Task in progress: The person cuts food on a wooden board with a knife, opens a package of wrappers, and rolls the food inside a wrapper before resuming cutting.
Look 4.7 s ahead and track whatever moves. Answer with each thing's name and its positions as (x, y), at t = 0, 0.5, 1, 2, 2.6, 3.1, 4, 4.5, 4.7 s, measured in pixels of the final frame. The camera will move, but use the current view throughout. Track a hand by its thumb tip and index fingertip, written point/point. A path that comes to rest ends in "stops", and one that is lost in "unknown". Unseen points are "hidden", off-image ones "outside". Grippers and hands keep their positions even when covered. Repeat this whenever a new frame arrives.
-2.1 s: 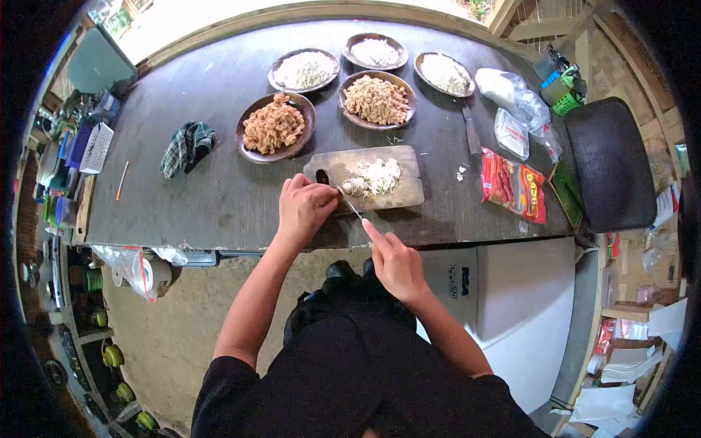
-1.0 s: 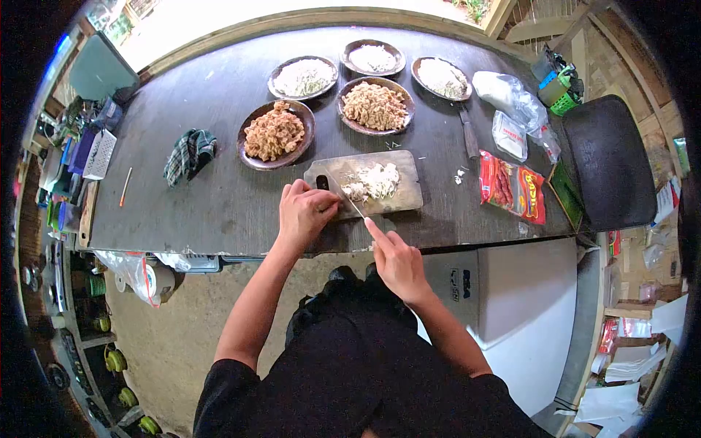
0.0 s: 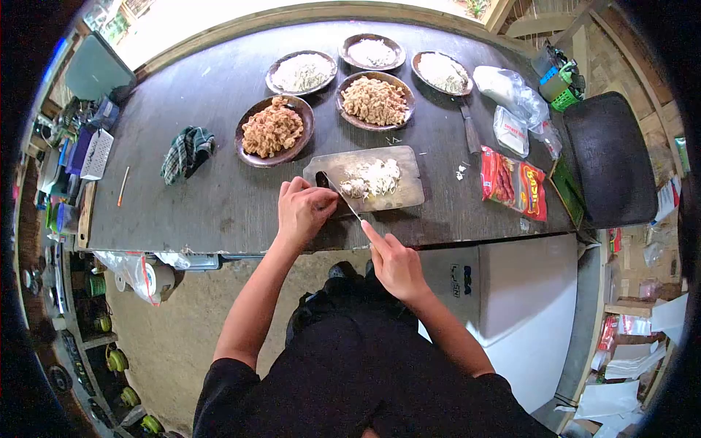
kitchen knife with green handle: (350, 209) (355, 213) (354, 206) (353, 212) (368, 193) (361, 210) (358, 203) (361, 208) (358, 202)
right hand: (374, 249)/(365, 221) (376, 252)/(368, 223) (375, 246)/(367, 218) (374, 252)/(366, 221) (382, 236)/(381, 207) (380, 252)/(374, 223) (378, 244)/(370, 216) stops

